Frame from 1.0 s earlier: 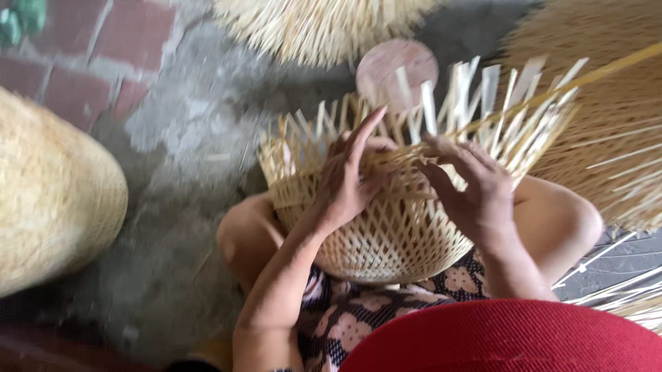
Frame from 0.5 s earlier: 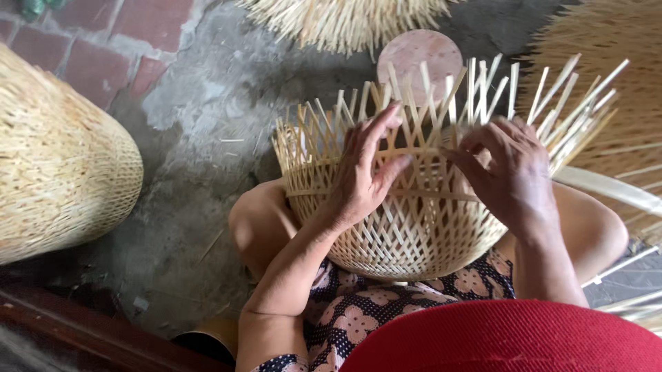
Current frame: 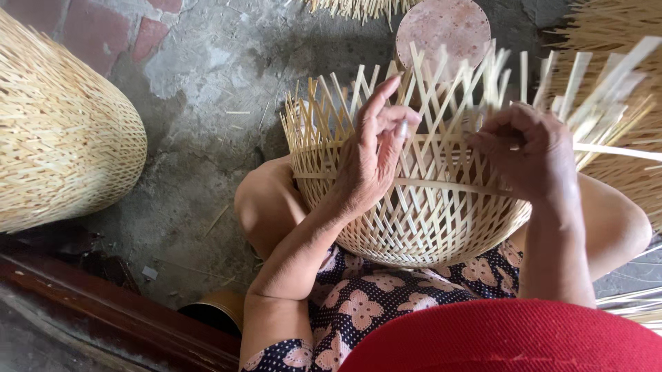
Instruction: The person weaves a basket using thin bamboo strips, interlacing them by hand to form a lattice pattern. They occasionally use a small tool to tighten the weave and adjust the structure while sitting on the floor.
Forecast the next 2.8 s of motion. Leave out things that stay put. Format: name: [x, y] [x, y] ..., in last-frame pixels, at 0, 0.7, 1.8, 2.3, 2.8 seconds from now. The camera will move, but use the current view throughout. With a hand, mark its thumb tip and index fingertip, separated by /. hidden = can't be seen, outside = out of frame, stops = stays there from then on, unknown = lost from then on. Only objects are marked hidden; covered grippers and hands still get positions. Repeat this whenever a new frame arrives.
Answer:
long thin bamboo weaving strip: [584, 148] [585, 143] [556, 131] [603, 136] [603, 152]
left hand: [402, 122]/[389, 80] [445, 173]/[436, 109] [443, 166]/[432, 111] [441, 163]/[434, 111] [440, 154]/[437, 111]
right hand: [474, 135]/[488, 136] [475, 132]/[486, 125] [555, 154]/[571, 148] [558, 146]/[582, 114] [554, 146]/[577, 108]

